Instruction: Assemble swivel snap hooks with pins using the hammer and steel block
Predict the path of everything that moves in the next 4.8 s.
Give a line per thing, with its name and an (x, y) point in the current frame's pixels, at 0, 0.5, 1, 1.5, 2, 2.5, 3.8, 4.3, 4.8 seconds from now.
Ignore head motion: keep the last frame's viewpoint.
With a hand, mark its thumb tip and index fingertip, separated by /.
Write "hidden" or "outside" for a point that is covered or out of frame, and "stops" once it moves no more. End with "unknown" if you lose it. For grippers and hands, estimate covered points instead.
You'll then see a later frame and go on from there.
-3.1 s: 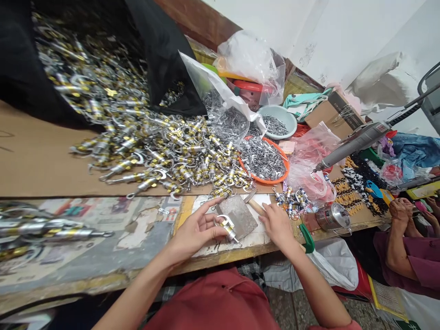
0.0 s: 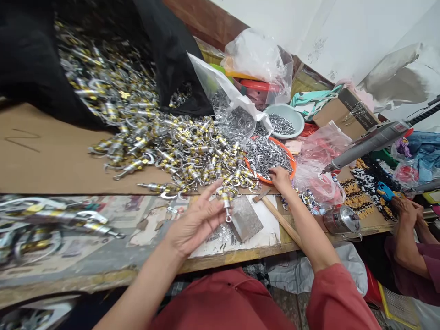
silver and gold swivel hook: (226, 204) (236, 221) (234, 225) (234, 225) (238, 233) (236, 233) (233, 232) (234, 232) (231, 227)
left hand: (228, 204)/(223, 182) (239, 226)/(238, 215) (237, 227)/(242, 214) (234, 228)/(238, 216) (233, 232)/(233, 228) (237, 237)/(236, 240) (233, 228)/(228, 201) stops
right hand: (271, 174)/(267, 171) (246, 209)/(243, 199) (240, 222)/(242, 205) (243, 226)/(246, 211) (246, 243)/(238, 242) (252, 242)/(236, 243) (268, 177)/(264, 175) (256, 195)/(252, 195) (241, 233)/(234, 230)

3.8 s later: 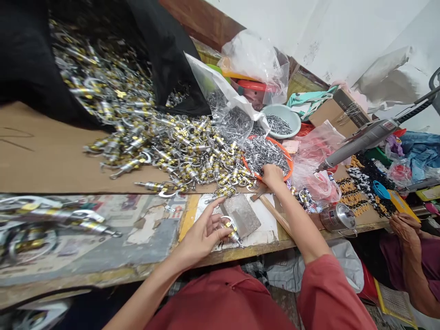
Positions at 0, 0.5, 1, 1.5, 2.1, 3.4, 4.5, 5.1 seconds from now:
wooden-handled hammer: (274, 213) (274, 213) (274, 213) (278, 220) (269, 231) (277, 217) stops
left hand: (231, 225)/(226, 200) (231, 225)/(223, 198) (231, 226)/(224, 200) (231, 225)/(224, 200) (231, 225)/(223, 199) (234, 227)/(237, 228) (233, 230)/(239, 228) (233, 232)/(238, 235)
right hand: (265, 176)/(261, 174) (253, 193)/(249, 193) (239, 230)/(232, 227) (265, 219)/(255, 209) (274, 236)/(266, 217) (263, 166)/(262, 165) (243, 232)/(239, 220) (252, 236)/(238, 233)

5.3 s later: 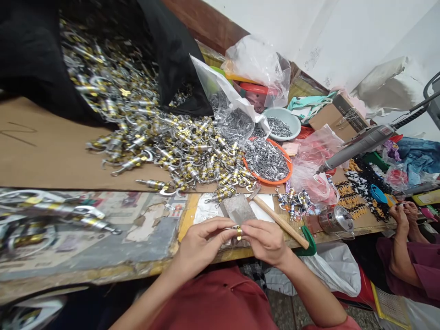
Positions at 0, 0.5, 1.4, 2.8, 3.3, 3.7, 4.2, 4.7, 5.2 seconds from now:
wooden-handled hammer: (278, 218) (278, 218) (278, 218) (278, 218) (272, 214) (277, 207) (262, 224) (268, 215) (282, 229)
left hand: (235, 233)/(238, 228) (232, 228)/(228, 205) (232, 226)/(227, 200) (233, 225)/(231, 202) (233, 226)/(231, 202) (232, 227)/(230, 202) (232, 226)/(230, 201) (232, 226)/(231, 206) (233, 224)/(233, 225)
right hand: (248, 234)/(238, 230) (266, 188)/(262, 185) (249, 202)/(246, 195) (233, 220)/(226, 218) (266, 214)/(267, 206) (272, 215)/(273, 201) (263, 239)/(255, 219) (270, 228)/(267, 211) (273, 178)/(271, 177)

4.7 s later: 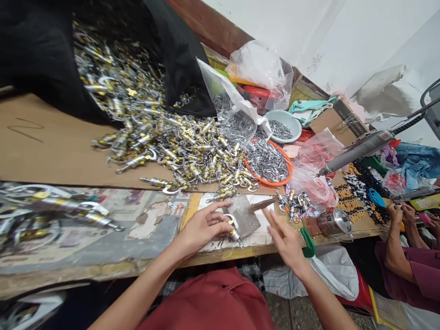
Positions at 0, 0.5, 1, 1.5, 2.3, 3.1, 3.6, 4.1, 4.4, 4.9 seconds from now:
wooden-handled hammer: (269, 215) (283, 226) stops
left hand: (233, 226)/(232, 206) (234, 223)/(234, 224) (235, 225)/(237, 226) (231, 224)/(236, 221) (233, 226)/(238, 216) (231, 227)/(238, 229) (234, 232)/(236, 235) (235, 230)/(236, 234) (238, 232)/(232, 208) (235, 229)/(231, 203)
right hand: (270, 228)/(267, 211) (274, 179)/(272, 178) (267, 176)/(266, 176) (270, 174)/(265, 173) (242, 223)/(233, 228) (240, 225)/(233, 226) (251, 249)/(238, 248) (246, 240)/(238, 239) (244, 232)/(241, 230) (270, 179)/(265, 174)

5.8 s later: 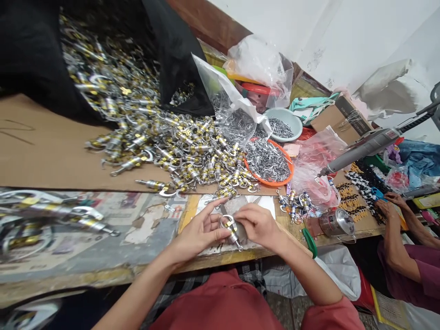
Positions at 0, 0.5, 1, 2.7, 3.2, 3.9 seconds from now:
wooden-handled hammer: (285, 233) (285, 233) (273, 221) (270, 208) (275, 215) (275, 215)
silver and gold swivel hook: (232, 231) (228, 225) (232, 232) hidden (61, 256) (61, 256)
silver and gold swivel hook: (157, 185) (157, 185) (157, 185) (157, 185) (161, 185) (229, 216)
left hand: (232, 228)/(228, 200) (231, 228)/(228, 201) (232, 230)/(227, 202) (100, 194)/(141, 203) (169, 190)/(158, 165) (234, 222)/(231, 203)
right hand: (240, 217)/(233, 222) (230, 238)/(229, 240) (269, 220)/(269, 210) (268, 210)/(268, 203) (268, 173)/(265, 172) (241, 212)/(232, 217)

